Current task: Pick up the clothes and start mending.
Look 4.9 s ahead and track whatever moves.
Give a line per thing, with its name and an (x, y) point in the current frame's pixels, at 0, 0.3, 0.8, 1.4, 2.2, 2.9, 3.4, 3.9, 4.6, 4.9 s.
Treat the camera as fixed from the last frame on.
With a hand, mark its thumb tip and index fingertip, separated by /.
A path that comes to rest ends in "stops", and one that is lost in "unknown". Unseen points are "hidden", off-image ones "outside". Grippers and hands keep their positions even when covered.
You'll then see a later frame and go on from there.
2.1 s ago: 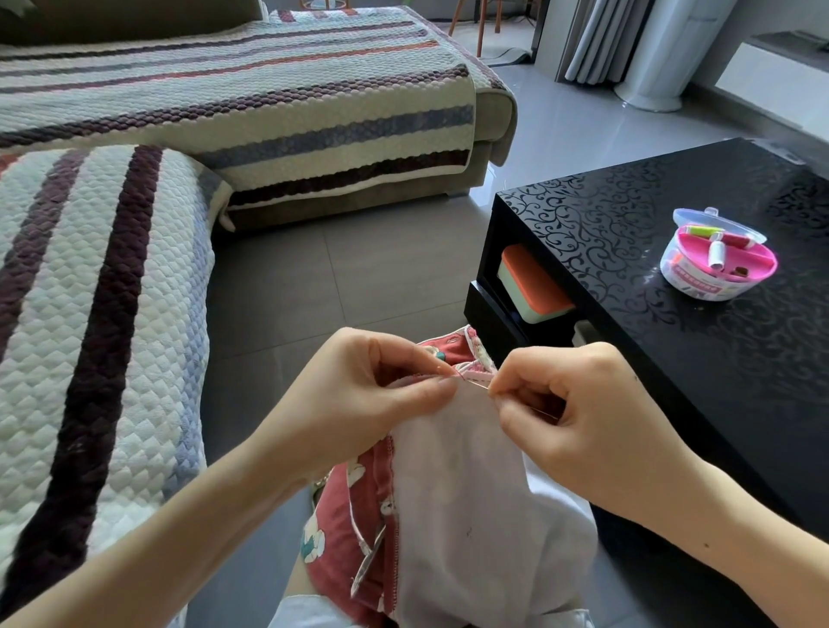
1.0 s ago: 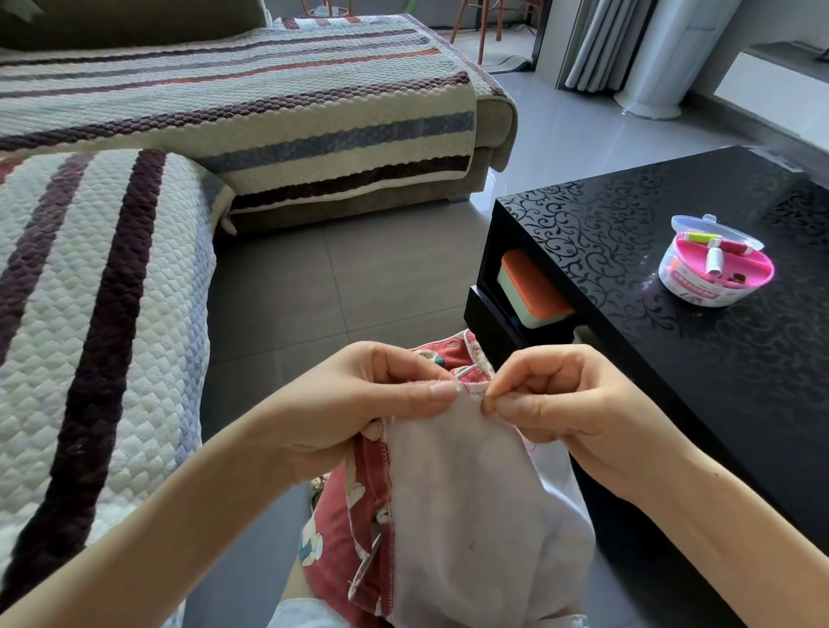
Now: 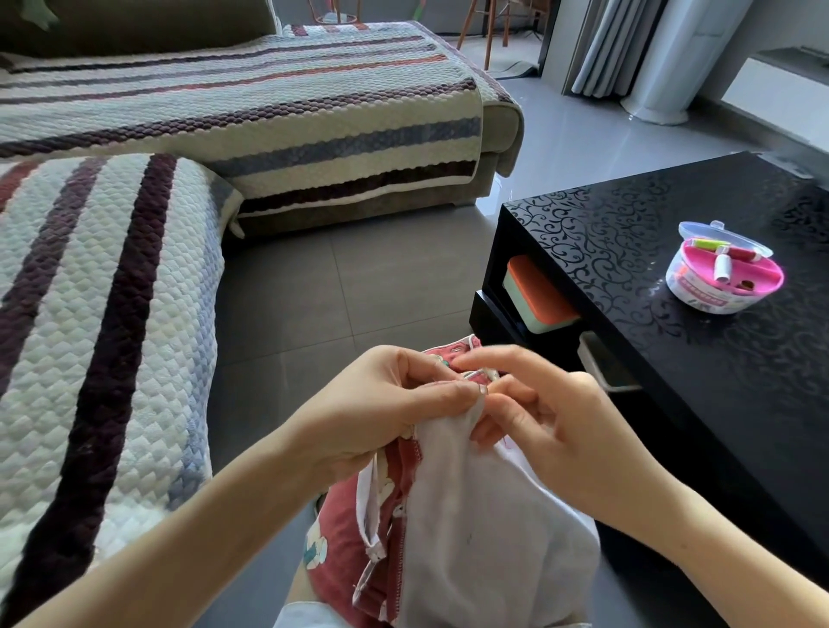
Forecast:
sewing needle with red thread: (477, 386) (473, 381) (513, 318) (541, 274) (463, 398) (550, 305) hidden hidden hidden hidden
left hand: (487, 396)/(479, 410) (501, 395)/(491, 403) (489, 429)/(477, 437) (455, 429)/(461, 436) (445, 436)/(463, 445) (453, 446)/(463, 448) (447, 439)/(466, 447) (453, 443)/(469, 452) (434, 423)/(437, 430) (443, 415)/(448, 427)
right hand: (480, 394)/(453, 377) (479, 371)/(481, 378) (481, 327)/(484, 343) (549, 277)/(540, 279) (453, 425)/(451, 421) (559, 316)/(563, 312) (450, 420)/(452, 427) (465, 345)/(481, 361) (466, 428)/(488, 436) (474, 427)/(517, 428)

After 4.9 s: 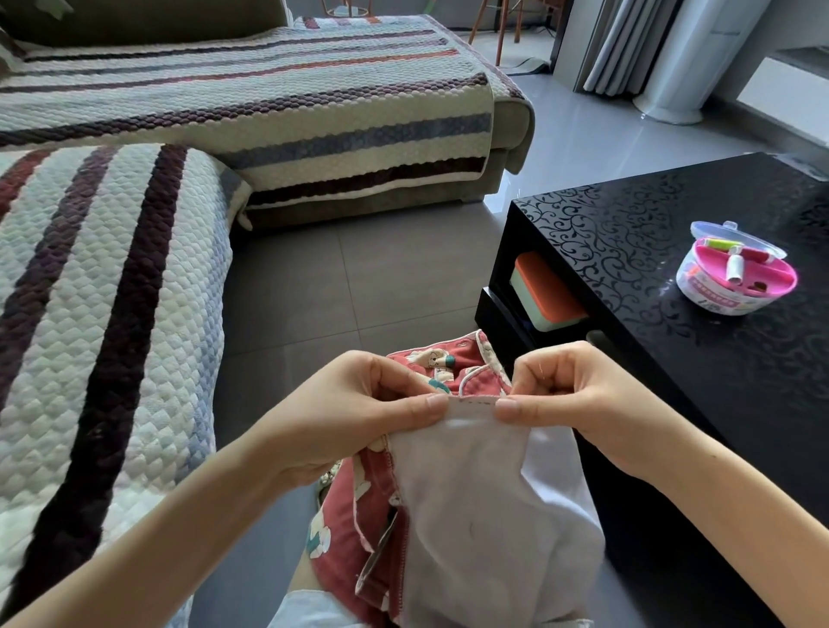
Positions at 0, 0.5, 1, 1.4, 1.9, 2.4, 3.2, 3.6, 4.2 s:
sewing needle with red thread: hidden (476, 390) (475, 392) (474, 396) (471, 407) (476, 402) (480, 402) (477, 399) (463, 391)
left hand: (452, 407)/(457, 419) (449, 390)/(452, 404) (447, 392)/(449, 401) (450, 396)/(452, 403) (462, 406)/(465, 411) (459, 400)/(457, 411) (463, 407)/(473, 422) (470, 406)/(474, 414) (500, 407)/(492, 410)
right hand: (483, 420)/(526, 422) (502, 404)/(502, 417) (503, 402)/(500, 416) (503, 402)/(502, 418) (492, 412)/(507, 427) (499, 413)/(495, 426) (497, 427)/(487, 420) (485, 416)/(499, 428) (476, 377)/(468, 387)

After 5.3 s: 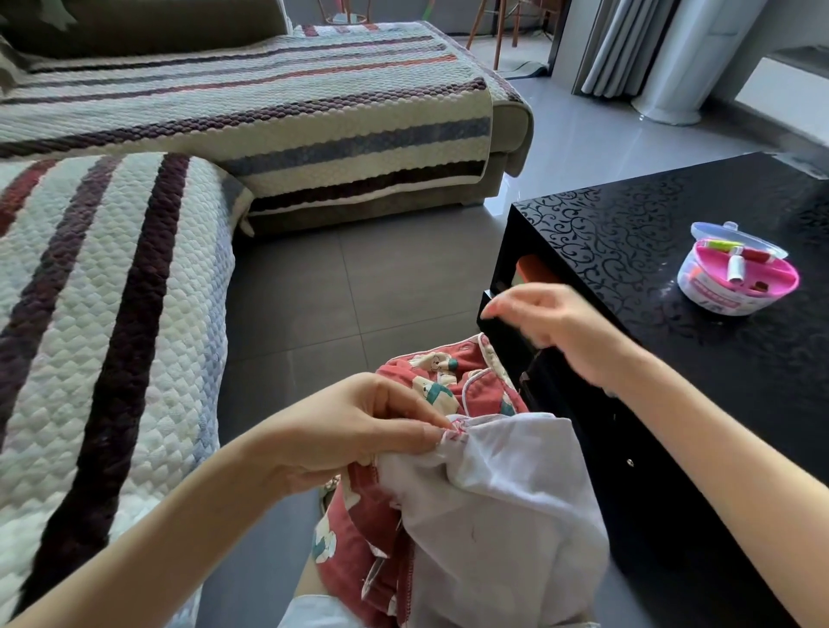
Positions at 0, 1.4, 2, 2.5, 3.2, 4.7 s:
white and red patterned garment: (466, 510) (463, 524) (465, 526) (467, 531) (463, 520) (458, 499)
sewing needle with red thread: hidden (563, 264) hidden hidden hidden (466, 393)
left hand: (441, 444)/(457, 448) (452, 478)/(474, 474) (460, 474)/(471, 472) (461, 487)/(476, 489) (451, 442)/(438, 449) (446, 392)/(450, 394)
right hand: (484, 314)/(483, 321) (557, 260)/(561, 274) (460, 434)/(470, 445) (469, 352)/(483, 367) (493, 456)/(530, 453) (485, 401)/(488, 417)

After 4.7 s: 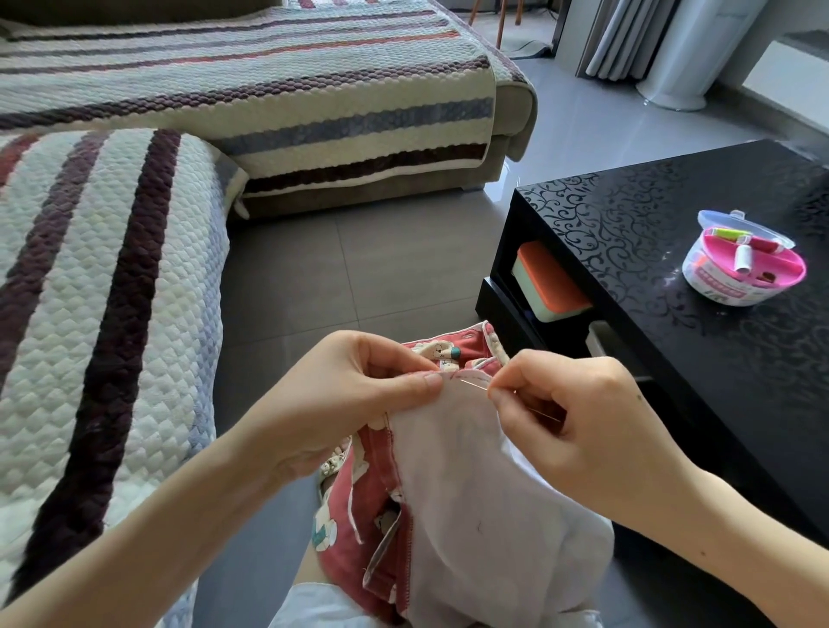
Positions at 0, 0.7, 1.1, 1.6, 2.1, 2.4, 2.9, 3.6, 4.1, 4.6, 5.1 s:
white and red patterned garment: (466, 495) (466, 496) (465, 495) (467, 497) (468, 498) (468, 497) (471, 497) (472, 501) (475, 509) (477, 500) (478, 509)
left hand: (454, 384)/(458, 386) (467, 400)/(464, 393) (460, 389)/(457, 390) (458, 399)/(467, 402) (468, 399)/(476, 408) (463, 401)/(470, 404) (487, 385)/(489, 394) (477, 400)/(475, 407) (464, 432)/(484, 438) (465, 440)/(483, 442) (469, 450)/(487, 450)
right hand: (494, 394)/(496, 410) (484, 391)/(492, 410) (483, 388)/(485, 407) (486, 393)/(483, 400) (483, 392)/(477, 399) (494, 392)/(494, 401) (477, 372)/(458, 368) (558, 271)/(551, 276) (588, 258)/(581, 263) (466, 403)/(458, 409) (500, 300)/(504, 311)

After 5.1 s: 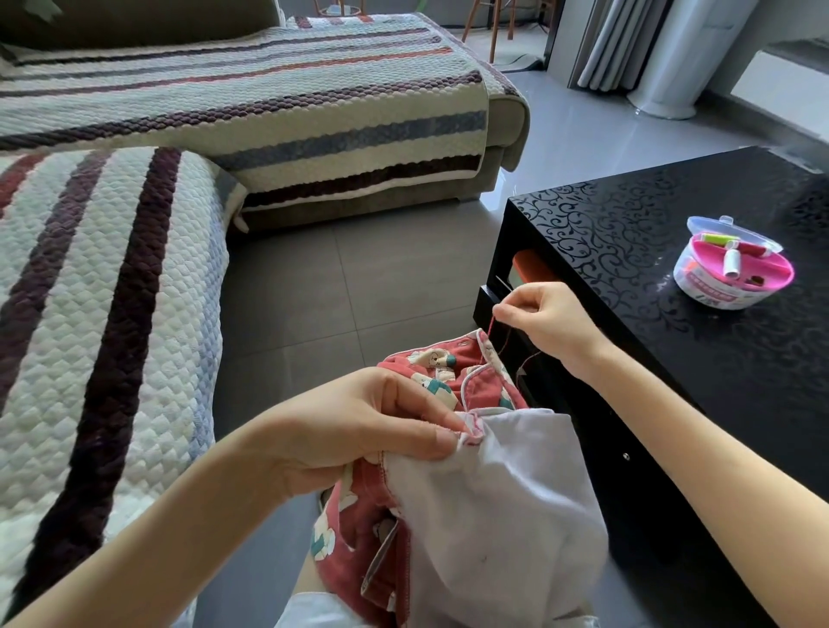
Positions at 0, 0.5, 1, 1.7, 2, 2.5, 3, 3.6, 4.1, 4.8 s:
left hand: (457, 454)/(474, 453) (462, 444)/(471, 442) (453, 458)/(467, 461) (454, 465)/(459, 450) (432, 441)/(434, 441) (444, 418)/(433, 427) (497, 429)/(481, 431) (509, 494)/(477, 480) (457, 435)/(453, 433) (430, 428)/(427, 428)
right hand: (493, 308)/(496, 318) (448, 358)/(436, 363) (455, 371)/(464, 380) (464, 362)/(442, 348) (463, 425)/(486, 426) (492, 424)/(515, 431) (441, 335)/(451, 346) (410, 316)/(428, 332) (455, 423)/(464, 426) (484, 417)/(505, 426)

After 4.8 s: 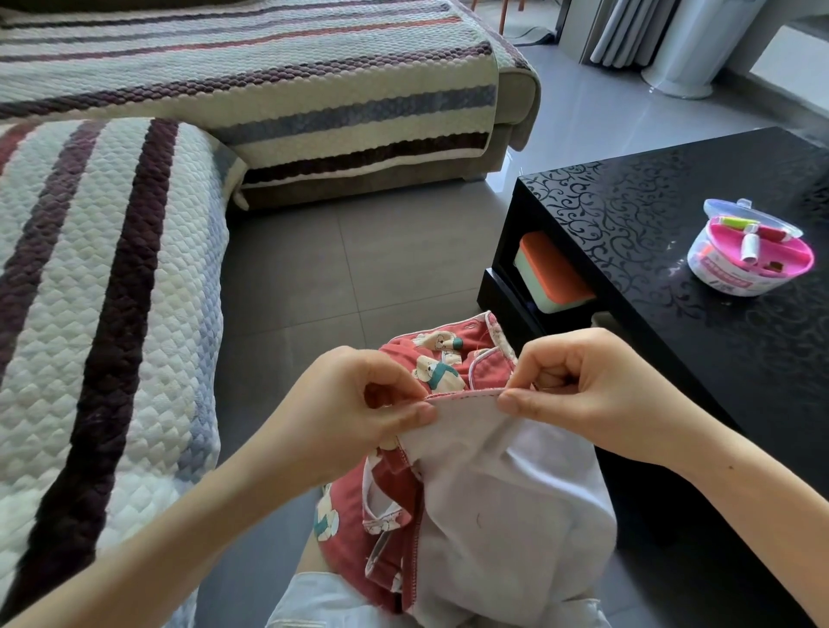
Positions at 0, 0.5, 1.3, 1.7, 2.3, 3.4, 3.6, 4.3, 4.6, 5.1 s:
sewing needle with red thread: hidden (476, 388) (467, 387) (466, 393) (470, 387) (462, 390) (465, 388) (482, 366) (475, 371) (466, 375)
left hand: (439, 413)/(437, 412) (445, 371)/(443, 388) (440, 379)/(454, 381) (441, 383)/(455, 385) (445, 384)/(458, 394) (465, 392)/(476, 410) (463, 391)/(475, 412) (479, 373)/(495, 391) (485, 382)/(487, 395) (488, 394)/(484, 403)
right hand: (495, 402)/(518, 412) (499, 405)/(500, 416) (492, 402)/(493, 417) (495, 396)/(492, 417) (493, 399)/(481, 414) (496, 409)/(465, 404) (489, 413)/(471, 405) (489, 389)/(485, 402) (491, 370)/(479, 354) (472, 360)/(470, 373)

